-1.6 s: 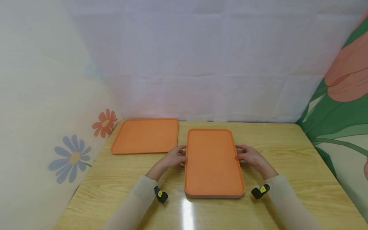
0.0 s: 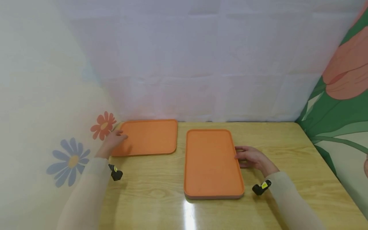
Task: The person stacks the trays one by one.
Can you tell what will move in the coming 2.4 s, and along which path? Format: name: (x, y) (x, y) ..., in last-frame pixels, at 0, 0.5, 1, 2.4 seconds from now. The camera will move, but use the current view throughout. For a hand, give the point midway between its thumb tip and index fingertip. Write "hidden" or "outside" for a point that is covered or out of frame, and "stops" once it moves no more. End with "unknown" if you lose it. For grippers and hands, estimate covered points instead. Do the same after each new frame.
left hand: (115, 133) (111, 133) (111, 135) (106, 134)

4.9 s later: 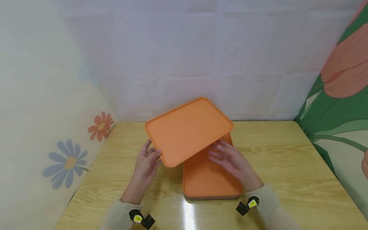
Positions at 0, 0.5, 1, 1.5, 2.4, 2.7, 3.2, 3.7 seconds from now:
orange plastic tray: (189, 131) (195, 130) (198, 131) (200, 138) (207, 155) (209, 153) stops
left hand: (146, 143) (154, 145) (160, 147) (157, 147) (169, 144) (171, 144) (172, 145) (173, 146)
right hand: (205, 143) (206, 138) (208, 138) (213, 139) (220, 143) stops

